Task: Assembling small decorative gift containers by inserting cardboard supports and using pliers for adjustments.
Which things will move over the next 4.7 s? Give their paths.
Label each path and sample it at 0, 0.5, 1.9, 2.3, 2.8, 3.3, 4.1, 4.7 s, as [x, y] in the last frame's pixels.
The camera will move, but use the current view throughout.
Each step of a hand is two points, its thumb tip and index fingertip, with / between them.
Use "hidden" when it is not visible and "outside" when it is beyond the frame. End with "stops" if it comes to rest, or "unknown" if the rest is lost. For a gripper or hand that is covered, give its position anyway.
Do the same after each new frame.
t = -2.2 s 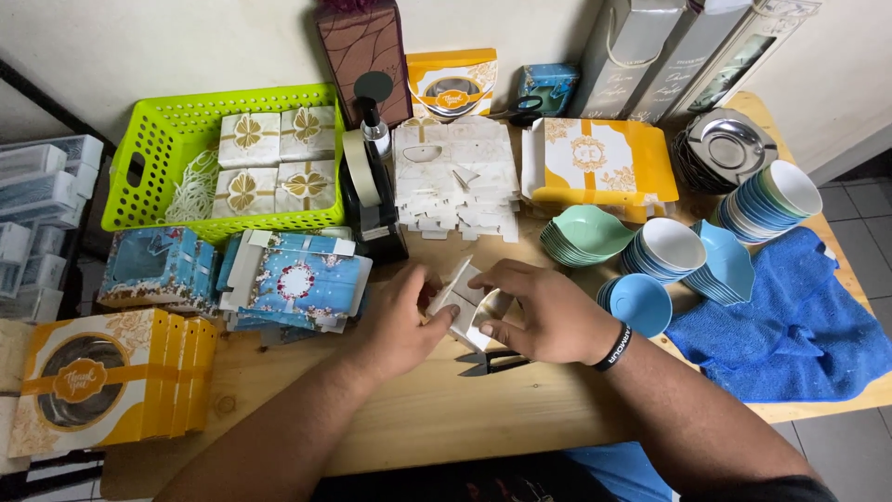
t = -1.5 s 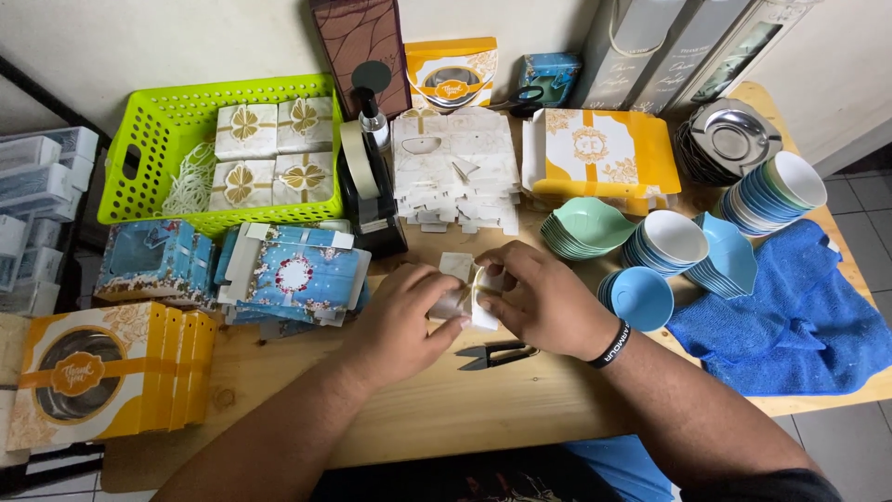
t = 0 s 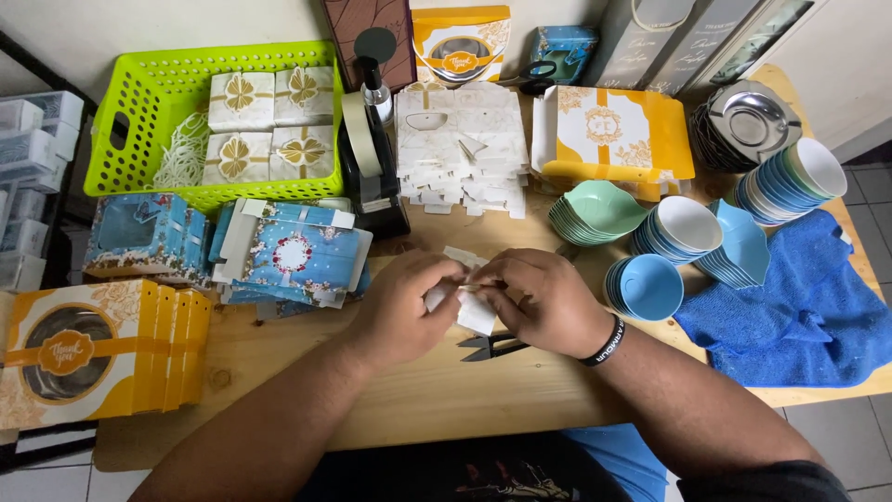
small white gift box with gold bow: [468, 291] [471, 291] [459, 305] [458, 310] [455, 311] [463, 310] [474, 312] [266, 82]
left hand: [462, 286]/[463, 280] [467, 292]/[464, 288] [443, 286]/[443, 284] [448, 288]/[448, 283] [454, 292]/[445, 285] [453, 321]/[465, 285] [469, 349]/[473, 261] [469, 361]/[505, 299]
right hand: [476, 288]/[475, 283] [478, 277]/[473, 270] [473, 297]/[471, 283] [465, 300]/[467, 289] [466, 335]/[461, 325] [467, 332]/[476, 291] [488, 353]/[496, 309] [295, 135]/[286, 54]

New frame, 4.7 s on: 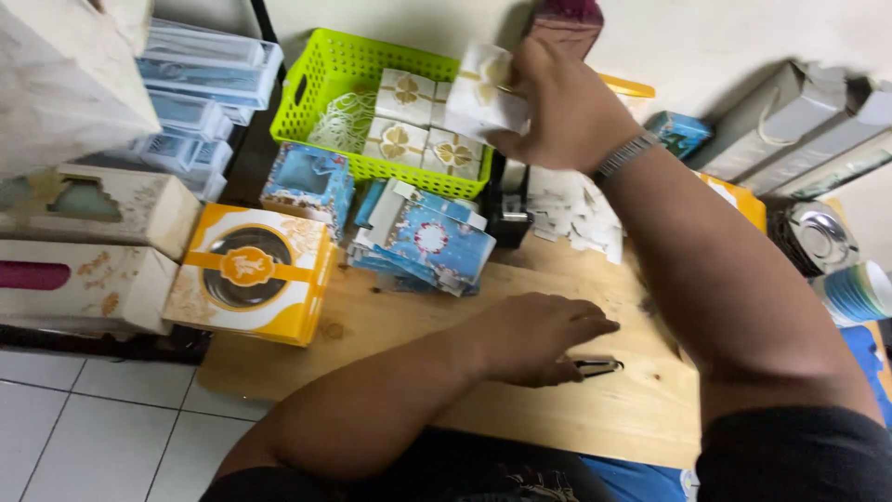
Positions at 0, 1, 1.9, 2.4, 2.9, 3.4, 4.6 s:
small white gift box with gold bow: [486, 92] [462, 86] stops
black thread snips: [591, 368] [591, 368] [604, 352] [584, 327] stops
left hand: [573, 372]/[615, 326] [574, 371]/[584, 350] [547, 437]/[530, 363] [559, 385]/[547, 318] [542, 367]/[525, 377] [539, 371]/[531, 371] [569, 388]/[551, 389]
right hand: [489, 140]/[514, 76] [590, 321]/[576, 278] [570, 416]/[589, 353] [578, 342]/[580, 339] [568, 215]/[584, 159] [602, 166]/[595, 153] [439, 279]/[422, 249]

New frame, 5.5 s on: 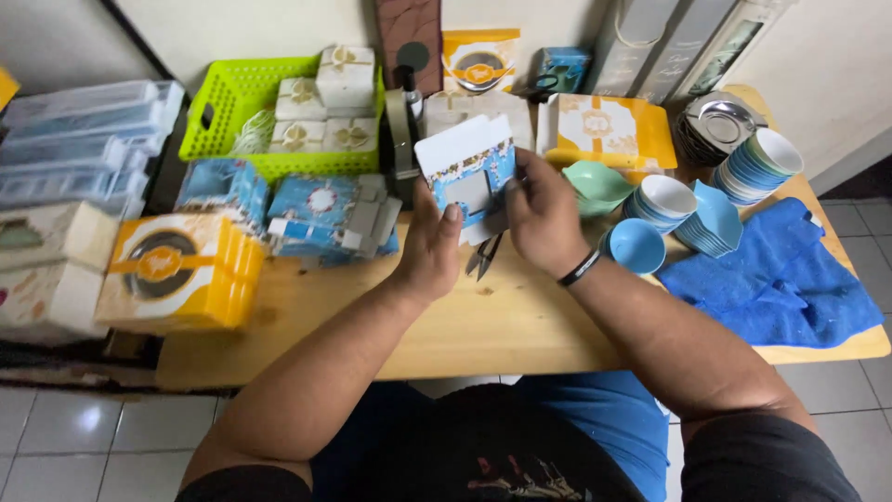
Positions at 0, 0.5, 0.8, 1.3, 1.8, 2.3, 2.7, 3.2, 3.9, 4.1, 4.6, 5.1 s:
blue patterned window box: [468, 181] [485, 199] [478, 197] [477, 203] [480, 213] [481, 216] [494, 212] [494, 221] [476, 214] [477, 218] [472, 217] [477, 228]
left hand: [460, 200]/[445, 158] [465, 200]/[476, 163] [456, 181]/[467, 169] [449, 191]/[436, 140] [459, 221]/[455, 168] [467, 202]/[472, 186] [479, 211]/[481, 201] [484, 221]/[477, 190] [495, 255]/[470, 161] [494, 254]/[475, 166] [493, 250]/[464, 180] [493, 247]/[468, 179]
right hand: [514, 181]/[502, 151] [505, 199]/[495, 167] [507, 200]/[495, 165] [501, 235]/[498, 169] [504, 217]/[508, 161] [507, 225]/[496, 191] [516, 200]/[504, 198] [516, 201]/[511, 206] [512, 209]/[495, 177] [495, 220]/[486, 178] [508, 206]/[490, 188] [486, 231]/[482, 198]

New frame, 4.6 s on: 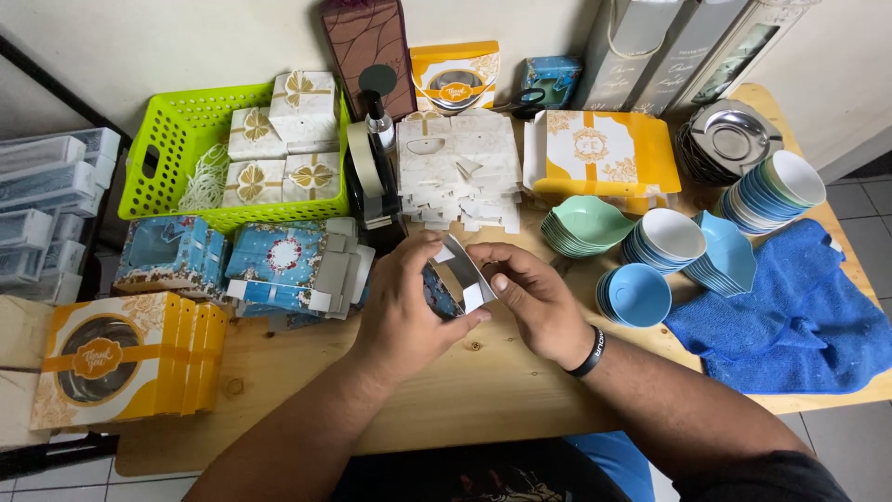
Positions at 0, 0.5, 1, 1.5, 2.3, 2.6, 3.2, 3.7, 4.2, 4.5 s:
blue patterned window box: [453, 280] [459, 293] [470, 301] [473, 303] [468, 304] [461, 285] [466, 293] [466, 284] [475, 295] [469, 286]
left hand: [479, 314]/[440, 247] [479, 311]/[445, 246] [485, 322]/[464, 242] [487, 328]/[469, 244] [487, 323]/[452, 239] [476, 312]/[432, 227] [446, 287]/[435, 235] [484, 316]/[442, 231] [484, 322]/[470, 246] [483, 321]/[455, 235]
right hand: [493, 272]/[472, 247] [468, 301]/[463, 261] [478, 284]/[468, 258] [478, 280]/[472, 261] [470, 283]/[454, 262] [480, 277]/[477, 248] [503, 258]/[485, 239] [480, 290]/[492, 277] [486, 277]/[480, 242] [492, 291]/[474, 241]

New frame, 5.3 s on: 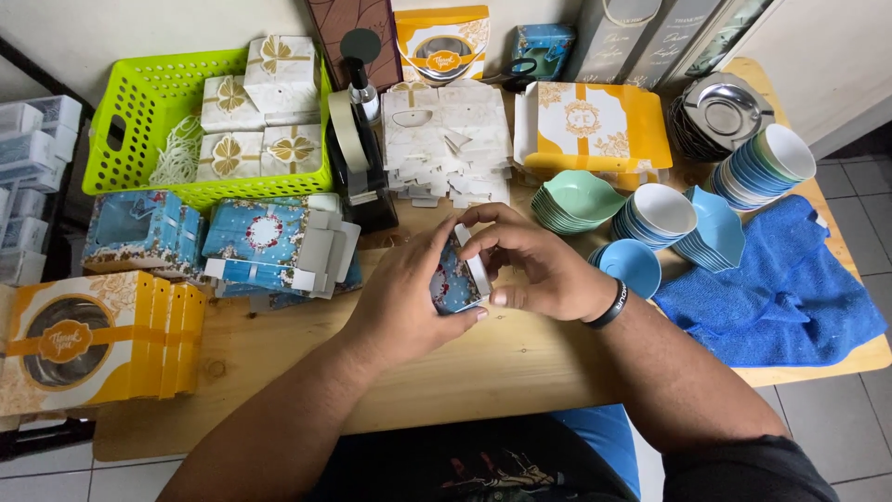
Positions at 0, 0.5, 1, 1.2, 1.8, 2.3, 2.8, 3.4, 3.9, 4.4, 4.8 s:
left hand: [479, 317]/[456, 213] [473, 315]/[452, 217] [475, 312]/[454, 213] [473, 312]/[452, 215] [472, 312]/[454, 219] [476, 318]/[462, 223] [470, 310]/[454, 222] [471, 306]/[449, 216] [475, 305]/[464, 227] stops
right hand: [486, 301]/[466, 257] [475, 284]/[466, 251] [475, 276]/[463, 245] [475, 271]/[463, 241] [478, 269]/[466, 225] [475, 246]/[463, 231] [473, 257]/[460, 227] [481, 255]/[468, 221] [488, 240]/[472, 221] [475, 245]/[466, 229] [476, 250]/[468, 226]

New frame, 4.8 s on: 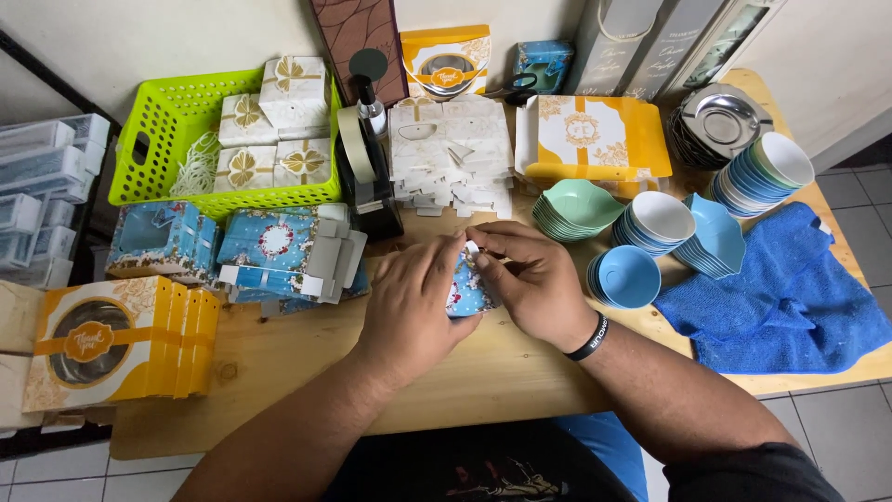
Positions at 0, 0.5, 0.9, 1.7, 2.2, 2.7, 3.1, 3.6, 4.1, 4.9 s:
blue patterned window box: [468, 283] [465, 280] [464, 281] [460, 274] [457, 279] [458, 286] [463, 278] [452, 244] [464, 234] [460, 237]
left hand: [476, 307]/[463, 234] [477, 307]/[460, 230] [479, 311]/[457, 231] [442, 271]/[449, 230] [433, 270]/[434, 221] [436, 275]/[443, 253] [439, 269]/[440, 246] [422, 256]/[437, 224] [434, 268]/[437, 215] [431, 263]/[437, 222]
right hand: [477, 255]/[469, 231] [481, 258]/[465, 228] [479, 262]/[461, 229] [492, 251]/[471, 238] [482, 260]/[468, 232] [484, 255]/[462, 245] [485, 258]/[480, 237] [475, 295]/[467, 297] [499, 249]/[496, 211] [487, 250]/[481, 223]

